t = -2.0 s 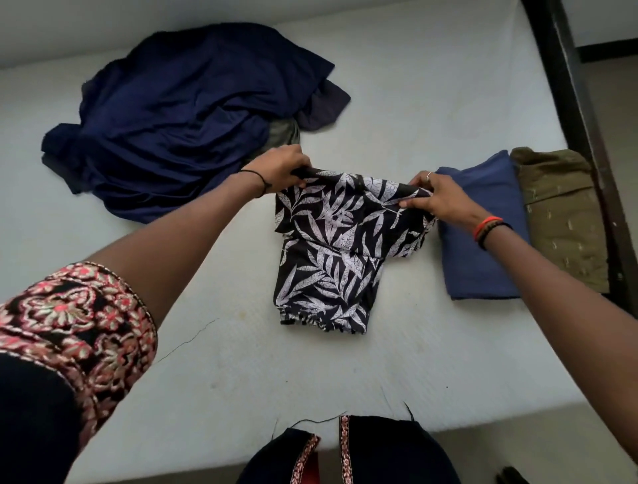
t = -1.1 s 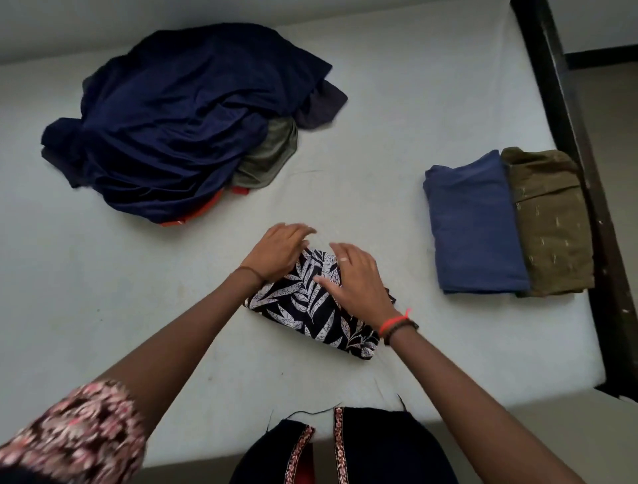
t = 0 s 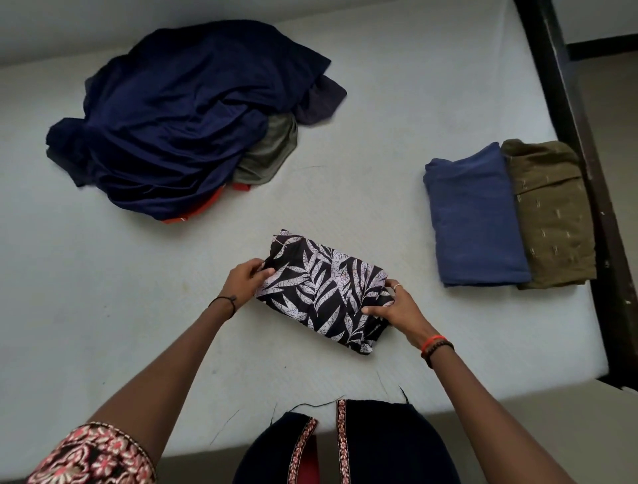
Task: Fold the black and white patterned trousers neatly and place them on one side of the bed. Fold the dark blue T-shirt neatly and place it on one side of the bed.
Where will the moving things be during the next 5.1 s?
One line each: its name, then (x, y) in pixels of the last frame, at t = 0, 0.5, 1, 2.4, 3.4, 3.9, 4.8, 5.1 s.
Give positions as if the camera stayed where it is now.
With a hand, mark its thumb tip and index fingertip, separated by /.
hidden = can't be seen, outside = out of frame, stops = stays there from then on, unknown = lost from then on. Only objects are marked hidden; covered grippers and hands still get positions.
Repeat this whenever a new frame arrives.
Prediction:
black and white leaf-patterned trousers: (324, 290) (324, 288) (321, 287) (573, 206) (570, 218) (563, 212) stops
dark blue T-shirt: (194, 112) (194, 112) (194, 112) (194, 112) (194, 112) (194, 112) (205, 106) (204, 101)
left hand: (273, 269)/(268, 275) (239, 266)/(241, 287) (313, 286)/(312, 287) (552, 207)/(539, 201) (536, 241)/(523, 228) (388, 186)/(394, 185) (188, 155)/(189, 157) (190, 134)/(173, 131)
right hand: (360, 313)/(374, 284) (378, 266)/(392, 262) (326, 275)/(342, 272) (598, 229)/(606, 214) (607, 234)/(621, 215) (459, 166)/(458, 153) (227, 170)/(209, 140) (214, 129)/(203, 124)

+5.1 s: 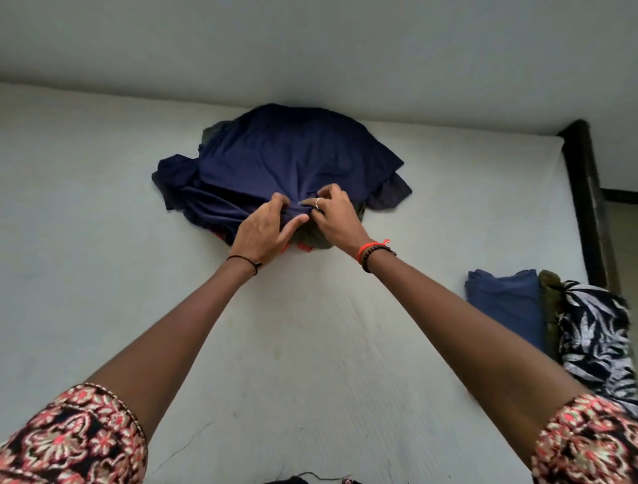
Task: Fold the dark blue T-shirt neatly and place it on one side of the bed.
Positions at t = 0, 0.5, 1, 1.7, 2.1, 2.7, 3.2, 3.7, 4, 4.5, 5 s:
dark blue T-shirt: (289, 165) (316, 136) (507, 36) outside outside outside outside outside outside outside outside
left hand: (299, 213)/(284, 205) (240, 20)/outside unknown
right hand: (314, 210)/(304, 201) outside unknown

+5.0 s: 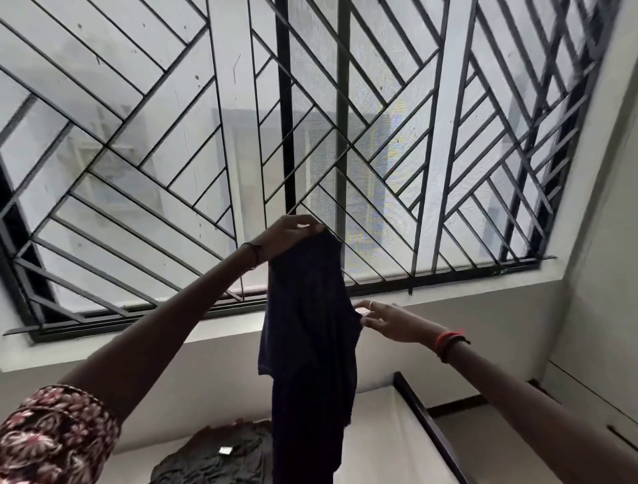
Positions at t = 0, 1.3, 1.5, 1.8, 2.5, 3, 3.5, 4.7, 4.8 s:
dark blue T-shirt: (309, 354) (365, 371) (365, 372) (363, 372) (354, 356) (356, 358) (347, 379) (341, 354) (337, 346)
right hand: (361, 320)/(351, 308) (414, 270)/(415, 258) (416, 273)/(403, 264) (415, 280)/(410, 270) (412, 260)/(419, 255) (411, 250)/(408, 248) (350, 278)/(353, 279) (360, 278)/(359, 262) (367, 292)/(366, 277)

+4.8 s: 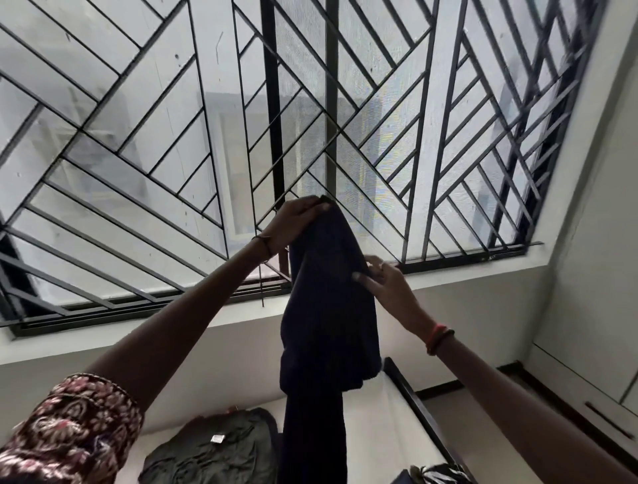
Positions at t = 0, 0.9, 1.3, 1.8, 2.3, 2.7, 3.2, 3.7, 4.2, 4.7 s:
dark blue T-shirt: (325, 334) (316, 302) (309, 313) (296, 317) (284, 327) (311, 338) (323, 366) (334, 356) (337, 380) (355, 340)
left hand: (326, 206)/(321, 218) (303, 169)/(304, 183) (303, 170)/(302, 184) (272, 179)/(276, 187) (227, 239)/(227, 242) (232, 251)/(236, 253) (265, 275)/(271, 276) (281, 289)/(294, 292) (292, 306)/(295, 306) (298, 320)/(304, 319)
right hand: (355, 279)/(354, 264) (379, 328)/(364, 322) (344, 313)/(359, 342) (337, 341)/(346, 342) (382, 312)/(379, 304) (402, 282)/(397, 270) (429, 299)/(426, 297) (455, 325)/(453, 322) (413, 334)/(410, 328) (426, 332)/(420, 324)

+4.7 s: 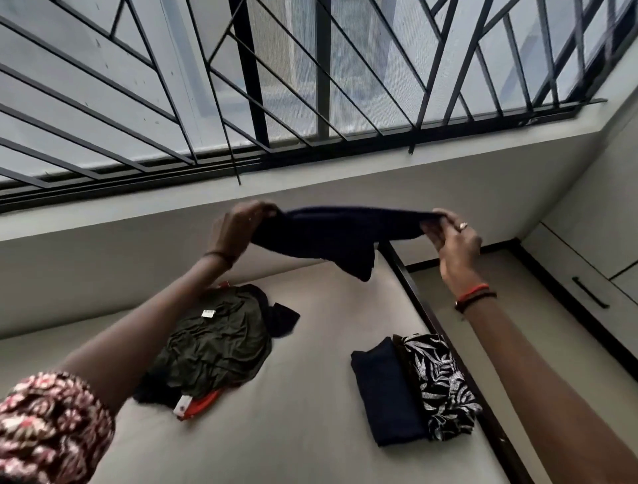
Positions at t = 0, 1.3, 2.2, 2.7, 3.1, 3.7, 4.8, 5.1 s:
dark blue T-shirt: (344, 234) (286, 403) (284, 389) (291, 391) (286, 408) (290, 422) (295, 417) (293, 415)
left hand: (266, 209)/(275, 207) outside (214, 483)/(205, 476) outside (230, 466)/(233, 462) (237, 463)/outside outside outside/(250, 478)
right hand: (440, 224)/(435, 214) (325, 430)/(320, 430) (268, 395)/(269, 384) outside/(230, 469) outside outside outside/(285, 479) outside

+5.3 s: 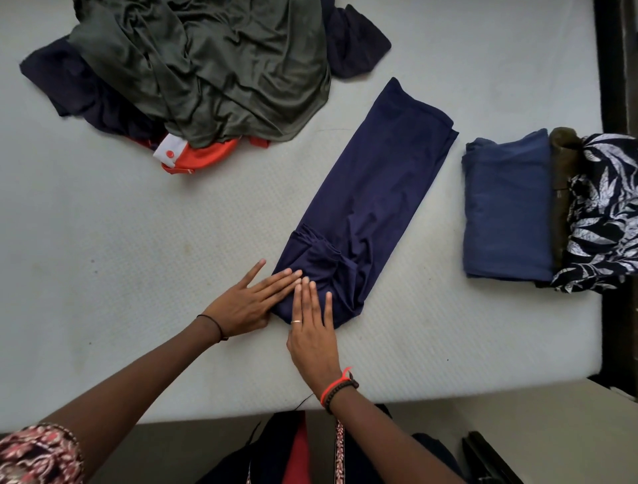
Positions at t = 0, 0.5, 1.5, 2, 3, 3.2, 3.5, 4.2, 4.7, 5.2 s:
dark blue T-shirt: (364, 208) (345, 248) (351, 245) (353, 236) (346, 243) (343, 241) (343, 241) (347, 237) (426, 203) (420, 215)
left hand: (267, 309)/(295, 279) (263, 354)/(282, 327) (315, 269)/(310, 236) (291, 290)/(317, 268) (321, 205)/(318, 203) (315, 193)/(310, 190) (269, 247)/(276, 265) (337, 232)/(320, 225) (416, 186)/(392, 173) (393, 247)/(386, 244)
right hand: (300, 329)/(307, 288) (295, 386)/(301, 338) (353, 285)/(373, 257) (352, 317)/(350, 284) (402, 229)/(398, 220) (396, 216)/(397, 217) (368, 221)/(387, 220) (360, 224)/(373, 232) (447, 207)/(443, 212) (436, 242)/(448, 233)

